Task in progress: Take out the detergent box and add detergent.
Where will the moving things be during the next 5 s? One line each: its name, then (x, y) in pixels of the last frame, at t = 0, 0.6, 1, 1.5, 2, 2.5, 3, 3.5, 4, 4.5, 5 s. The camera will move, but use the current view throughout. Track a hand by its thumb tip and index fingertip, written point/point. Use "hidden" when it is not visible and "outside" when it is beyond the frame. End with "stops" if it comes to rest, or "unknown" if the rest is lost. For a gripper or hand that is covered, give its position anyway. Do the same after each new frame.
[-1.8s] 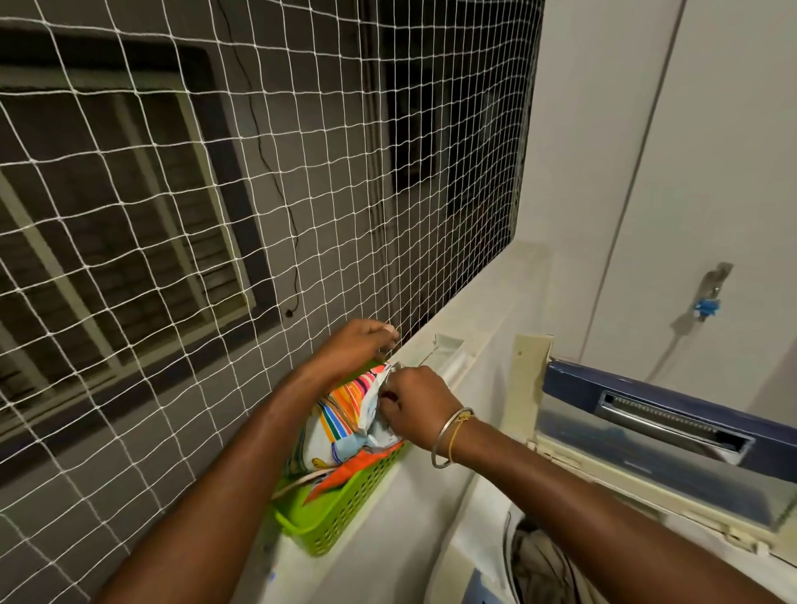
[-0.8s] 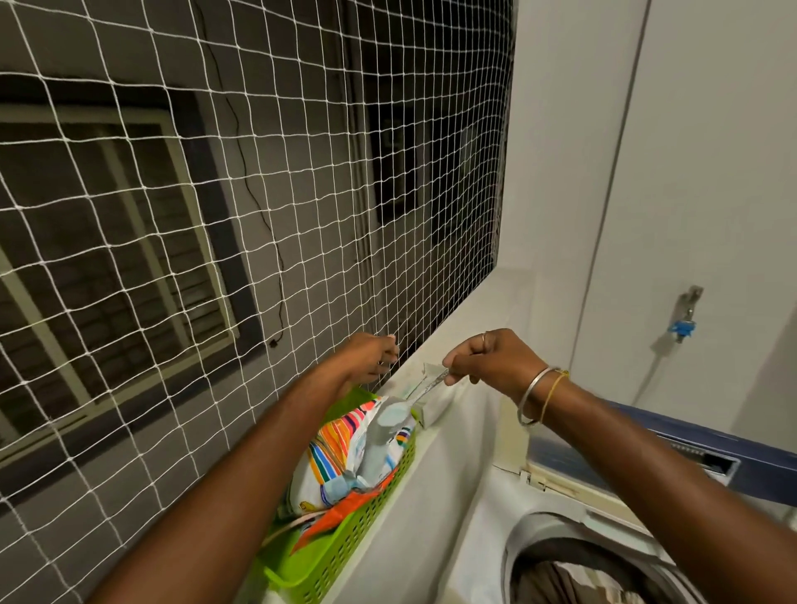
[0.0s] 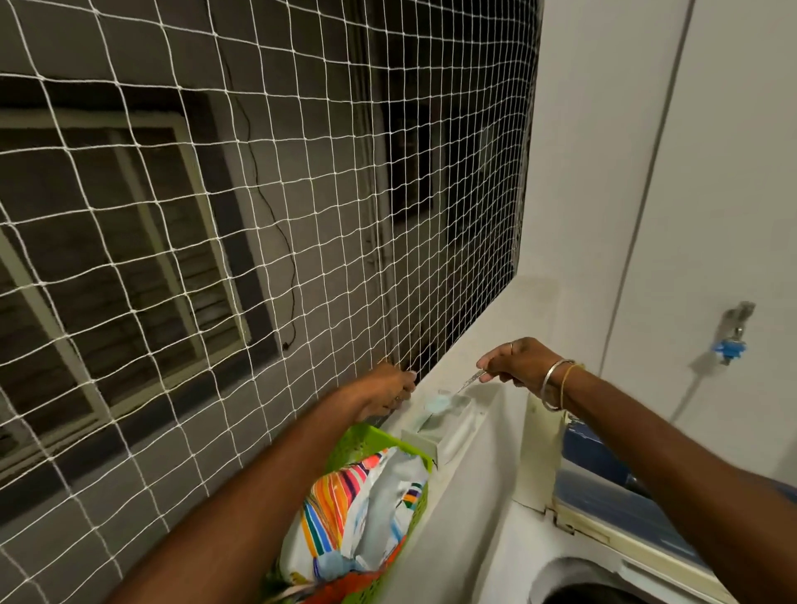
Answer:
small plastic spoon: (451, 396) (457, 410) (463, 408) (466, 382) (416, 458) hidden hidden hidden hidden hidden hidden
left hand: (414, 378)/(413, 390) (417, 379)/(415, 392) (416, 381)/(417, 393) (408, 379)/(413, 395) (405, 386)/(412, 401) (399, 384)/(403, 400) (406, 376)/(412, 395) (404, 375)/(409, 388) (410, 390)/(412, 405) (404, 385)/(411, 403) (412, 391)/(416, 406)
right hand: (488, 368)/(482, 367) (490, 383)/(479, 386) (501, 371)/(486, 375) (507, 362)/(497, 356) (466, 415)/(453, 411) (386, 495)/(369, 490) (379, 485)/(365, 481) (391, 473)/(375, 473) (385, 489)/(368, 490) (382, 490)/(376, 491) (383, 487)/(376, 486)

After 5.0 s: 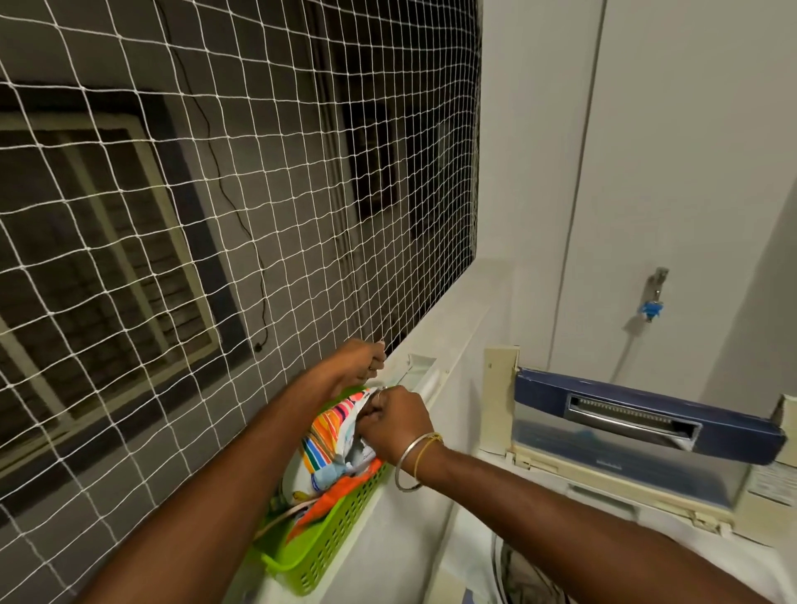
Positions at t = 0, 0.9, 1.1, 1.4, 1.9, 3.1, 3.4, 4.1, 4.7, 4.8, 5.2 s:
small plastic spoon: hidden (388, 399) (393, 394) (398, 388) (418, 350) (423, 369) (425, 365) (430, 355) (434, 342) (425, 353) (398, 386)
left hand: (384, 348)/(389, 360) (388, 337)/(394, 353) (390, 336)/(394, 351) (390, 333)/(396, 348) (390, 331)/(391, 345) (393, 356)/(392, 358) (395, 355)/(393, 359) (398, 356)/(399, 360) (397, 339)/(397, 348) (400, 339)/(400, 348) (393, 335)/(396, 345)
right hand: (365, 417)/(359, 420) (412, 377)/(403, 380) (422, 367)/(414, 372) (438, 351)/(432, 354) (456, 311)/(449, 315) (448, 346)/(440, 346) (458, 340)/(444, 343) (461, 331)/(447, 332) (471, 315)/(463, 318) (463, 319)/(455, 322) (421, 366)/(413, 372)

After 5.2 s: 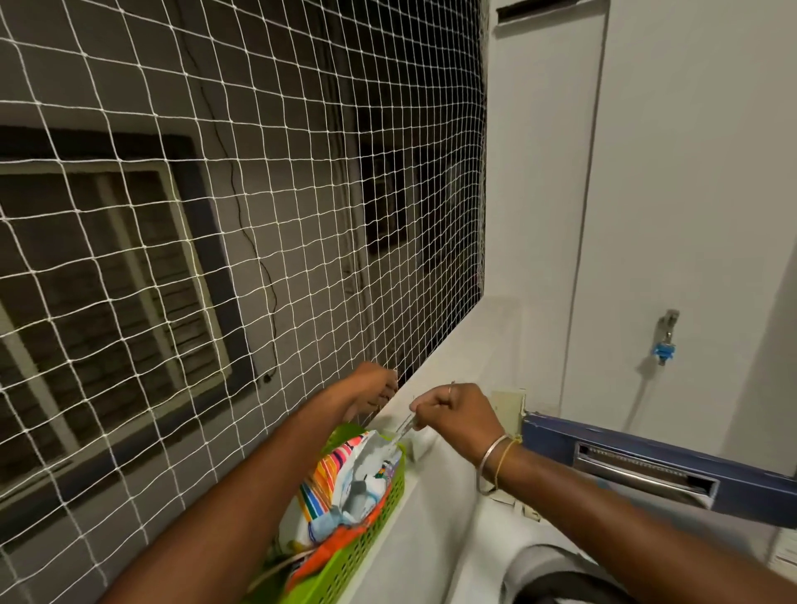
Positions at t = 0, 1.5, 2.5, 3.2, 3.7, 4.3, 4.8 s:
white detergent dispenser box: (413, 441) (435, 413) (431, 411) (492, 453) (558, 521) (618, 588) (612, 591)
left hand: (396, 378)/(399, 387) (437, 398)/(410, 377) (423, 429)/(395, 413) (466, 459)/(453, 437) (526, 514)/(520, 491) (592, 562)/(583, 555) (588, 562)/(583, 560)
right hand: (422, 412)/(414, 419) (452, 389)/(451, 385) (460, 391)/(454, 392) (530, 453)/(529, 454) (600, 539)/(596, 527) (668, 597)/(659, 577) (665, 597)/(655, 590)

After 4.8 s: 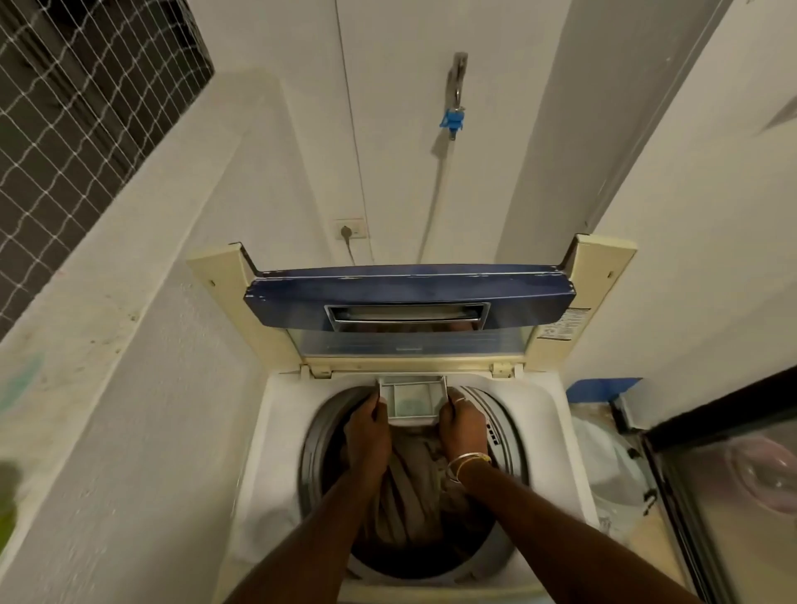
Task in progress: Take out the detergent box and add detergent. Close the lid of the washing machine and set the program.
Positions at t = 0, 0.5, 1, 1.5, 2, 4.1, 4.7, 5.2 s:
white detergent dispenser box: (412, 400) (412, 398) (409, 399) (409, 399) (410, 398) (405, 382) stops
left hand: (382, 400)/(381, 393) (379, 397)/(374, 389) (377, 396)/(377, 391) (376, 392)/(376, 386) (379, 394)/(376, 386) (371, 385)/(387, 388) (378, 425)/(376, 409) (370, 461)/(365, 432)
right hand: (449, 403)/(442, 398) (446, 399)/(440, 398) (442, 392)/(437, 395) (441, 386)/(439, 399) (441, 387)/(437, 392) (441, 379)/(433, 377) (410, 418)/(418, 403) (397, 449)/(415, 411)

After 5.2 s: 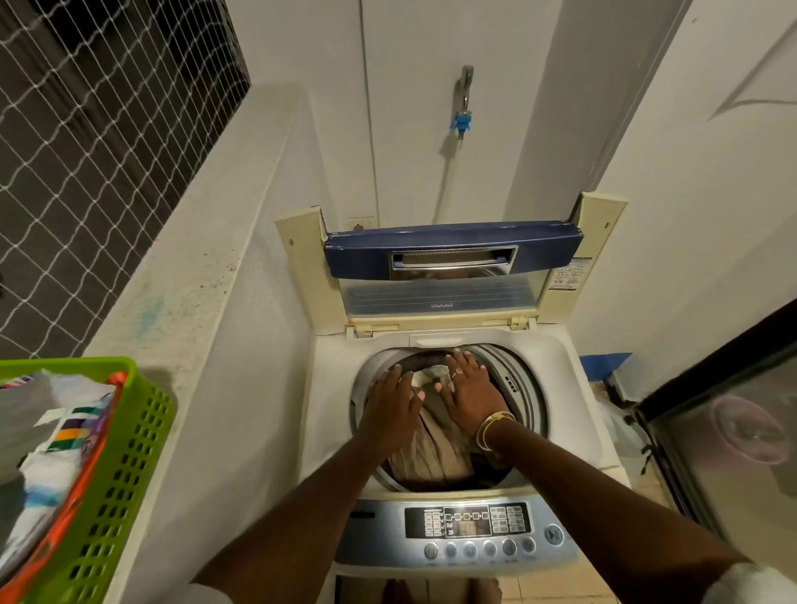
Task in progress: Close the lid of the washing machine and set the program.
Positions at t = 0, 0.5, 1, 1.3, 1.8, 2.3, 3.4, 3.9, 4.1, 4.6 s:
blue and cream folding washing machine lid: (450, 276) (450, 276) (450, 276) (450, 276) (450, 276) (447, 270) (451, 371) (449, 391) stops
left hand: (418, 393)/(409, 374) (428, 404)/(417, 385) (468, 420)/(453, 388) (478, 426)/(464, 390) (457, 398)/(448, 369) (441, 314)/(449, 274) (453, 446)/(448, 455) (432, 496)/(440, 505) (437, 489)/(443, 491) (454, 506)/(445, 467)
right hand: (441, 381)/(451, 354) (451, 390)/(459, 359) (493, 408)/(497, 366) (505, 414)/(507, 366) (496, 389)/(494, 351) (463, 315)/(457, 272) (480, 454)/(492, 462) (483, 489)/(475, 484) (488, 485)/(483, 490) (484, 495)/(490, 454)

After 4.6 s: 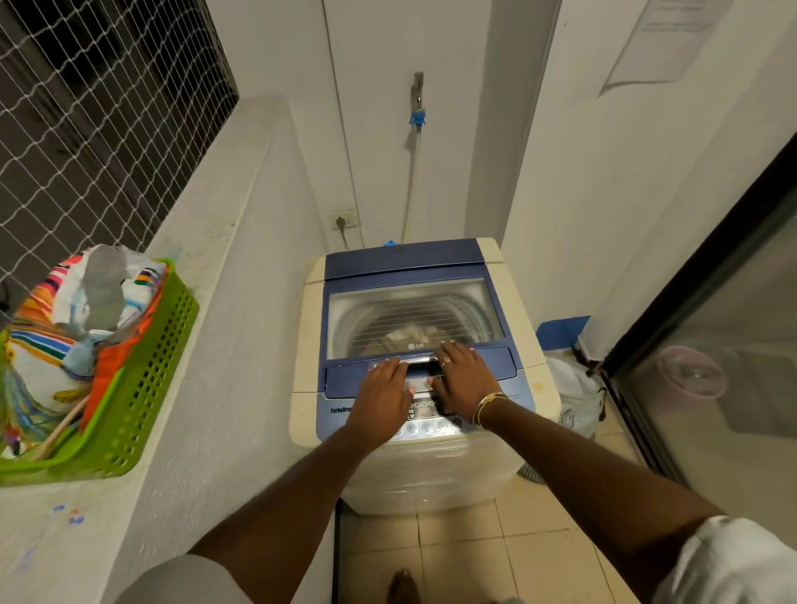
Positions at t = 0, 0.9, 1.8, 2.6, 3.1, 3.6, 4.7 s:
left hand: (410, 386)/(405, 364) (440, 464)/(422, 423) (438, 483)/(418, 441) (487, 457)/(471, 422) (491, 434)/(480, 405) (477, 446)/(465, 416) (427, 499)/(407, 451)
right hand: (432, 377)/(438, 353) (457, 464)/(461, 415) (442, 483)/(450, 433) (483, 453)/(495, 412) (489, 441)/(494, 407) (493, 442)/(495, 408) (429, 499)/(443, 440)

